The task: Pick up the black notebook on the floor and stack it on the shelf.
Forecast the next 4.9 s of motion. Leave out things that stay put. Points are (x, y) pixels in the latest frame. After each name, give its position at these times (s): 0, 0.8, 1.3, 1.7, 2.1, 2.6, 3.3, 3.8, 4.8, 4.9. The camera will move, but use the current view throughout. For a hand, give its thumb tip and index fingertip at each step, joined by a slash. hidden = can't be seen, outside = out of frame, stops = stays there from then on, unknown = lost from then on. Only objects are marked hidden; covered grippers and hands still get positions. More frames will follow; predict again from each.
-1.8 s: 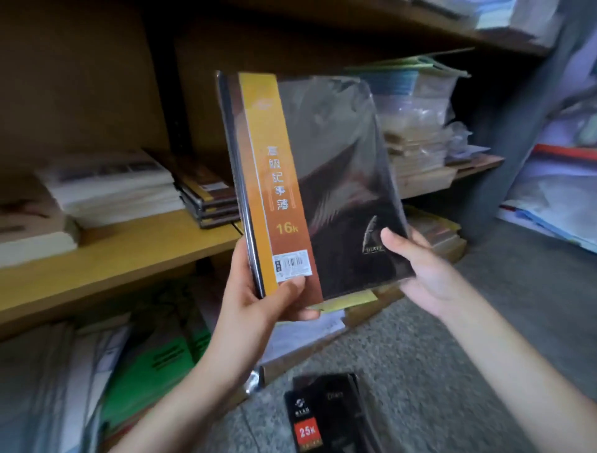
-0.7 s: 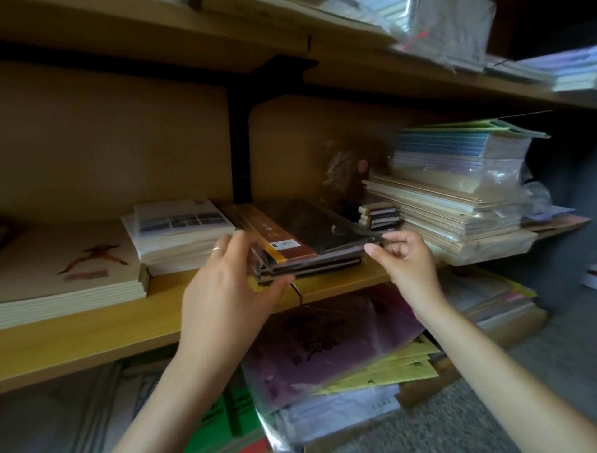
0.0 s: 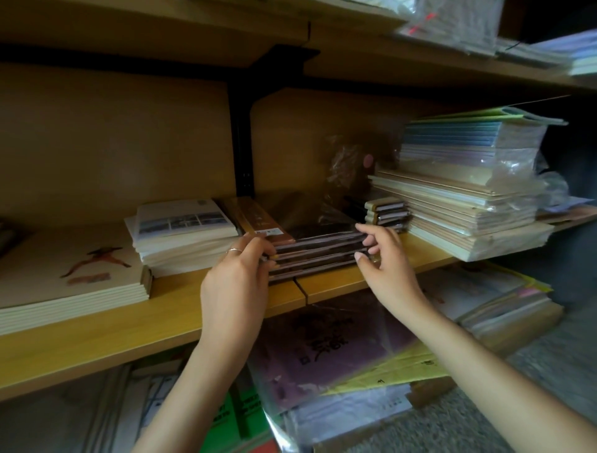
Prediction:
large black notebook with orange stripe: (297, 219) (304, 236) stops
black 25K diary: outside outside outside outside outside outside (305, 226) (281, 220) stops
left hand: (268, 265)/(273, 254) outside outside outside outside outside (279, 267)/(274, 239) (270, 260)/(278, 237) (303, 339)/(319, 338) (329, 401)/(339, 398)
right hand: (358, 252)/(356, 224) outside outside outside outside outside/(535, 435) (373, 234)/(362, 228) (331, 220)/(323, 210) (352, 334)/(336, 323) (384, 397)/(369, 392)

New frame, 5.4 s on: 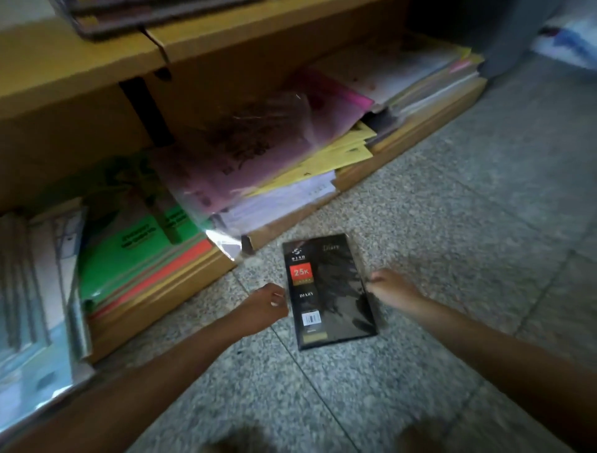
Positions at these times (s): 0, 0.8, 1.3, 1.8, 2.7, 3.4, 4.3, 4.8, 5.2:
black 25K diary: (329, 290) (404, 262) (384, 84) hidden outside outside outside outside outside
left hand: (286, 316)/(284, 302) (377, 305)/(371, 285) (367, 194)/(361, 149) outside outside outside outside outside outside
right hand: (367, 289)/(373, 288) (438, 272)/(410, 261) (446, 105)/(431, 73) outside outside outside outside outside outside

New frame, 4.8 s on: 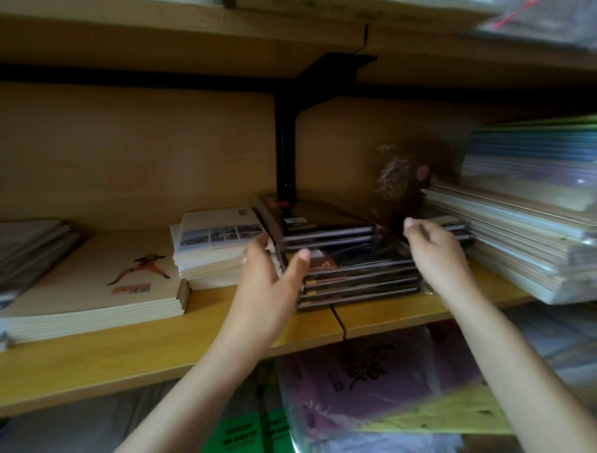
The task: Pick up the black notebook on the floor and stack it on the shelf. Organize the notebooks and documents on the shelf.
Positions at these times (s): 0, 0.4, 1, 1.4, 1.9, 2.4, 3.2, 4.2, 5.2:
stack of small white notebooks with photo cover: (219, 243) (219, 243) (219, 243) (219, 243) (219, 243) (219, 243) (219, 243) (231, 246) (233, 243)
left hand: (309, 247)/(282, 227) (316, 266)/(284, 246) (315, 289)/(290, 249) (307, 285)/(287, 246) (308, 294)/(291, 252) (308, 297)/(289, 252) (295, 231)/(280, 213) (190, 222)/(199, 230) (208, 265)/(197, 234)
right hand: (403, 217)/(399, 219) (429, 236)/(401, 244) (391, 295)/(394, 250) (394, 287)/(403, 239) (390, 297)/(395, 241) (388, 294)/(397, 241) (370, 231)/(377, 206) (197, 323)/(211, 267) (223, 294)/(237, 256)

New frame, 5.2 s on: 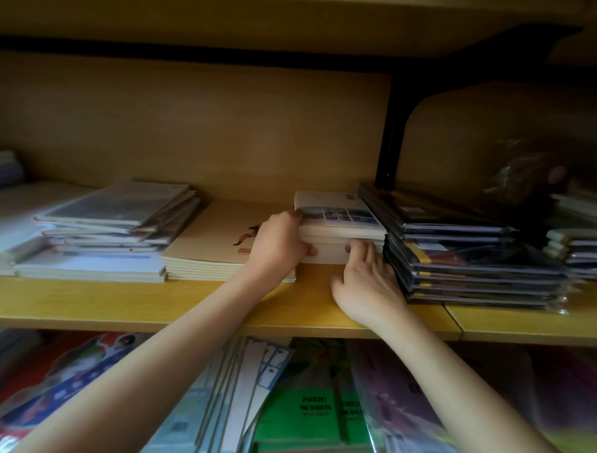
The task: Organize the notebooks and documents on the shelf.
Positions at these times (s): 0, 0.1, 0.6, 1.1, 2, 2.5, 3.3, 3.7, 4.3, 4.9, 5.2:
left hand: (317, 242)/(308, 212) (328, 235)/(310, 212) (323, 226)/(307, 214) (314, 238)/(308, 216) (308, 224)/(296, 216) (302, 205)/(308, 224) (312, 216)/(305, 226) (304, 248)/(310, 244) (304, 267)/(305, 261) (322, 274)/(298, 247) (306, 278)/(293, 247)
right hand: (331, 271)/(345, 238) (331, 271)/(346, 243) (335, 268)/(366, 220) (327, 272)/(361, 227) (335, 266)/(358, 225) (342, 271)/(355, 238) (333, 273)/(334, 255) (334, 274)/(330, 259) stops

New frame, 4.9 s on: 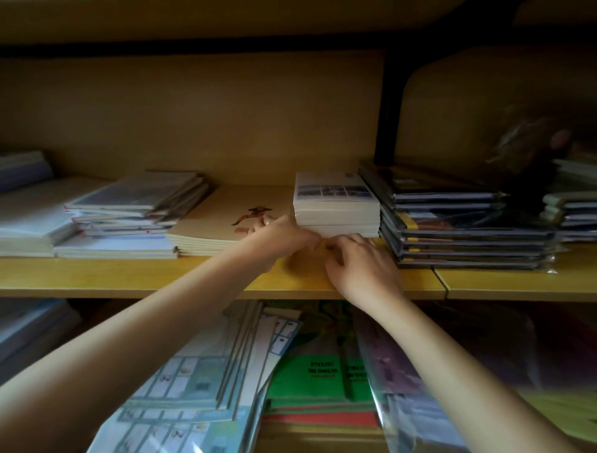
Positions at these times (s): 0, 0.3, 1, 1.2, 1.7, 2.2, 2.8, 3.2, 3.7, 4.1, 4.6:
large black notebook with orange stripe: (465, 219) (465, 219) (465, 219) (465, 219) (465, 219) (465, 219) (465, 219) (451, 221) stops
left hand: (318, 246)/(297, 223) (304, 250)/(293, 223) (293, 233)/(280, 220) (294, 224)/(277, 207) (315, 220)/(308, 206) (320, 221)/(308, 204) (314, 217)/(305, 211) (315, 216)/(305, 209) (310, 207)/(310, 204) (283, 208)/(289, 196) (223, 249)/(182, 211)
right hand: (328, 250)/(325, 235) (327, 249)/(325, 234) (328, 253)/(325, 238) (327, 254)/(324, 237) (327, 253)/(325, 234) (343, 244)/(322, 239) (489, 217)/(560, 215) (455, 232)/(548, 212) (393, 252)/(411, 200) (388, 270)/(397, 208) (275, 249)/(290, 217)

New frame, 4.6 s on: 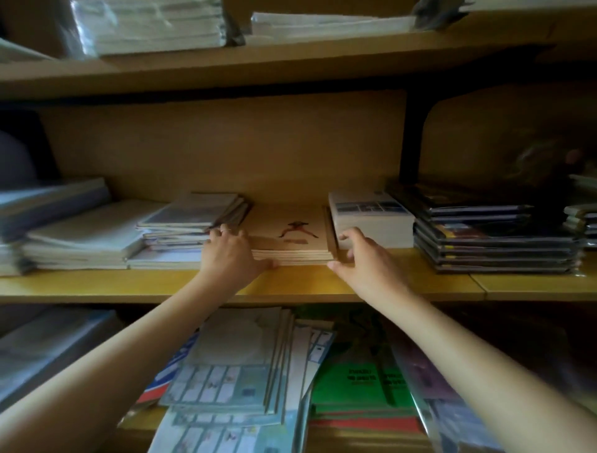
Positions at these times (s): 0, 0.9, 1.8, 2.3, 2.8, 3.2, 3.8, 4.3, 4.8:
stack of small grey plastic-covered notebooks: (191, 219) (191, 219) (191, 219) (191, 219) (191, 219) (191, 219) (191, 219) (191, 219) (206, 219)
left hand: (276, 259)/(238, 227) (250, 256)/(240, 238) (245, 251)/(241, 239) (246, 244)/(241, 248) (154, 270)/(160, 257) (128, 262)/(115, 262) (132, 261)/(129, 263) (128, 223)/(140, 210) (167, 211)/(160, 221)
right hand: (327, 257)/(337, 229) (314, 248)/(314, 227) (324, 251)/(323, 234) (323, 254)/(326, 238) (215, 265)/(218, 243) (216, 265)/(217, 262) (222, 259)/(222, 262) (200, 241)/(222, 215) (209, 243)/(226, 200)

